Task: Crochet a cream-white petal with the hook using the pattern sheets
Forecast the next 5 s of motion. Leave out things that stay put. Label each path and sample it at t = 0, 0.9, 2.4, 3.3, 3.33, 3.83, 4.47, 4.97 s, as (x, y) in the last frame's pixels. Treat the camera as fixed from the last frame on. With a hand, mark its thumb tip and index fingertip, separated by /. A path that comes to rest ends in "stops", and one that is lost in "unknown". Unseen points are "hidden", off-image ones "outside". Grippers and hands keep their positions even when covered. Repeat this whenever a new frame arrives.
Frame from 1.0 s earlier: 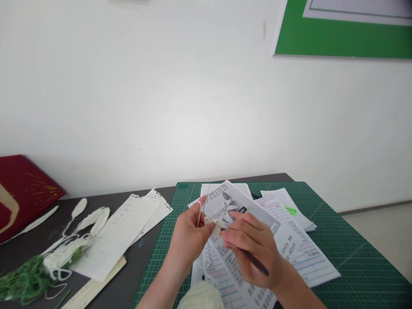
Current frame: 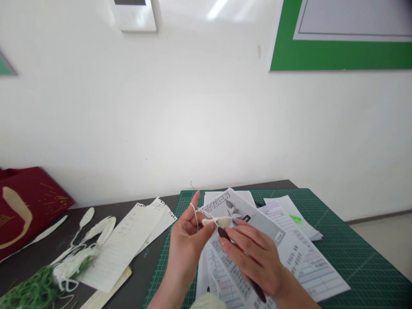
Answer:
dark red crochet hook: (239, 260) (271, 223) (251, 233) (248, 254) (250, 259) (253, 270) (253, 278) (237, 253)
cream-white crocheted petal: (219, 223) (229, 247) (217, 227) (219, 237) (221, 238) (223, 240) (223, 245) (212, 235)
left hand: (217, 219)/(203, 195) (230, 242)/(226, 210) (218, 222)/(210, 194) (230, 234)/(222, 202) (230, 235)/(223, 203) (235, 242)/(227, 207) (235, 244)/(230, 208) (218, 228)/(214, 196)
right hand: (235, 257)/(221, 245) (261, 221)/(253, 226) (235, 232)/(232, 225) (228, 238)/(222, 219) (228, 241)/(221, 221) (227, 226)/(231, 230) (238, 218)/(242, 226) unknown

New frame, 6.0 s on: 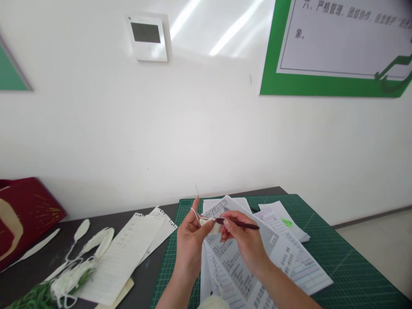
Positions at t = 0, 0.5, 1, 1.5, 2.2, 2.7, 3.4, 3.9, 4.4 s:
dark red crochet hook: (236, 223) (242, 222) (244, 234) (247, 243) (254, 233) (256, 233) (259, 229) (244, 223) (250, 221)
cream-white crocheted petal: (211, 227) (219, 229) (220, 231) (221, 235) (222, 234) (219, 235) (219, 246) (224, 235) (221, 232)
left hand: (214, 219)/(197, 198) (221, 222)/(198, 201) (224, 224)/(201, 206) (224, 228)/(212, 204) (220, 227)/(207, 198) (218, 227)/(208, 198) (218, 238)/(217, 207) (228, 235)/(221, 210) (224, 228)/(211, 204)
right hand: (226, 221)/(222, 219) (233, 217)/(232, 223) (232, 233)/(230, 231) (236, 240)/(235, 236) (241, 234)/(244, 229) (245, 233)/(246, 227) (250, 232)/(251, 228) (244, 217)/(239, 222) (249, 216)/(242, 217)

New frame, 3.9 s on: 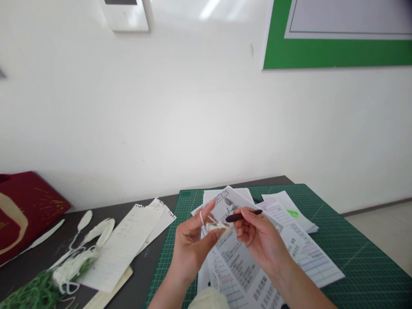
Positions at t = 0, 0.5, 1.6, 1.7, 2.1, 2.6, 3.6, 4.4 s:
dark red crochet hook: (241, 215) (248, 214) (237, 251) (240, 249) (247, 233) (251, 226) (254, 223) (240, 217)
cream-white crocheted petal: (218, 229) (216, 225) (213, 226) (212, 226) (212, 232) (210, 241) (207, 253) (218, 233)
left hand: (223, 229)/(215, 203) (219, 222)/(205, 196) (217, 221)/(196, 190) (216, 221)/(199, 190) (210, 225)/(202, 190) (206, 236)/(206, 195) (204, 251)/(210, 205) (223, 224)/(221, 201)
right hand: (241, 209)/(237, 215) (246, 208)/(239, 210) (234, 252)/(221, 237) (237, 250)/(224, 238) (240, 234)/(236, 231) (250, 226)/(244, 223) (255, 221)/(249, 223) (235, 214)/(231, 214)

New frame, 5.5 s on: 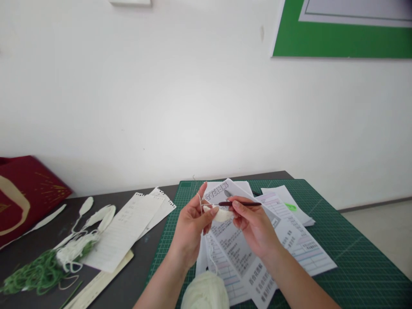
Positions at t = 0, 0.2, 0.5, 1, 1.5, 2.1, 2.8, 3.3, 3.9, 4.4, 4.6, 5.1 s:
dark red crochet hook: (238, 203) (239, 203) (241, 203) (240, 203) (241, 203) (242, 205) (242, 208) (239, 204) (245, 215) (236, 207) (236, 206) (239, 211)
left hand: (218, 206)/(207, 183) (219, 207)/(209, 184) (219, 207)/(209, 184) (218, 205)/(207, 183) (220, 207)/(209, 183) (219, 207)/(206, 182) (219, 208)/(206, 183) (222, 210)/(210, 184) (220, 209)/(206, 187) (219, 212)/(213, 192) (220, 213)/(210, 188) (215, 209)/(204, 189)
right hand: (233, 202)/(229, 199) (235, 201)/(230, 199) (236, 201)/(231, 199) (234, 202)/(231, 197) (233, 203)/(231, 199) (233, 204)/(232, 200) (235, 204)/(234, 203) (236, 199)/(233, 203) (233, 214)/(231, 205) (235, 202)/(231, 202) (236, 201)/(232, 203) (237, 208)/(235, 205)

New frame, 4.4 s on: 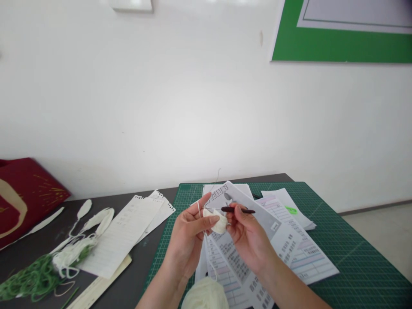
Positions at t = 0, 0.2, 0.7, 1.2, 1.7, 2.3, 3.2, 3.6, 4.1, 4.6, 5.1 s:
dark red crochet hook: (236, 210) (236, 209) (240, 214) (241, 209) (262, 215) (270, 227) (258, 238) (237, 265) (244, 261) (242, 252) (232, 255)
cream-white crocheted petal: (217, 221) (216, 222) (214, 218) (221, 227) (219, 228) (218, 227) (217, 217) (209, 214) (213, 214) (213, 215) (212, 210)
left hand: (219, 215)/(213, 195) (220, 217)/(210, 191) (215, 213)/(204, 192) (224, 221)/(217, 198) (225, 223)/(211, 195) (222, 220)/(208, 194) (217, 212)/(207, 195) (212, 214)/(212, 223) (214, 217)/(202, 197) (216, 213)/(207, 191) (213, 213)/(208, 195)
right hand: (235, 205)/(231, 205) (236, 205)/(232, 206) (237, 212)/(235, 209) (242, 204)/(237, 207) (257, 213)/(249, 215) (260, 228)/(251, 227) (242, 231)/(235, 226) (231, 254)/(222, 246) (231, 246)/(224, 240) (235, 246)/(223, 241) (234, 257)/(218, 241)

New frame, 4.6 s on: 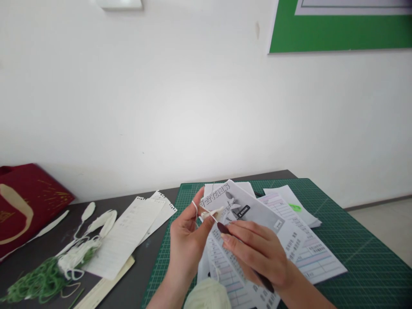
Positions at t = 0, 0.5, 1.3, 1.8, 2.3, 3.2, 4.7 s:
dark red crochet hook: (243, 254) (232, 257) (259, 247) (267, 228) (267, 225) (242, 209) (244, 206)
cream-white crocheted petal: (213, 215) (211, 210) (217, 223) (220, 243) (220, 252) (223, 225) (222, 227)
left hand: (215, 213)/(206, 192) (212, 214)/(207, 195) (219, 222)/(213, 197) (221, 248)/(223, 214) (221, 256)/(225, 220) (225, 226)/(221, 208) (209, 233)/(219, 206)
right hand: (235, 248)/(223, 242) (234, 259)/(217, 243) (245, 241)/(234, 236) (256, 231)/(248, 231) (257, 226)/(251, 229) (241, 202)/(237, 208) (231, 209)/(229, 212)

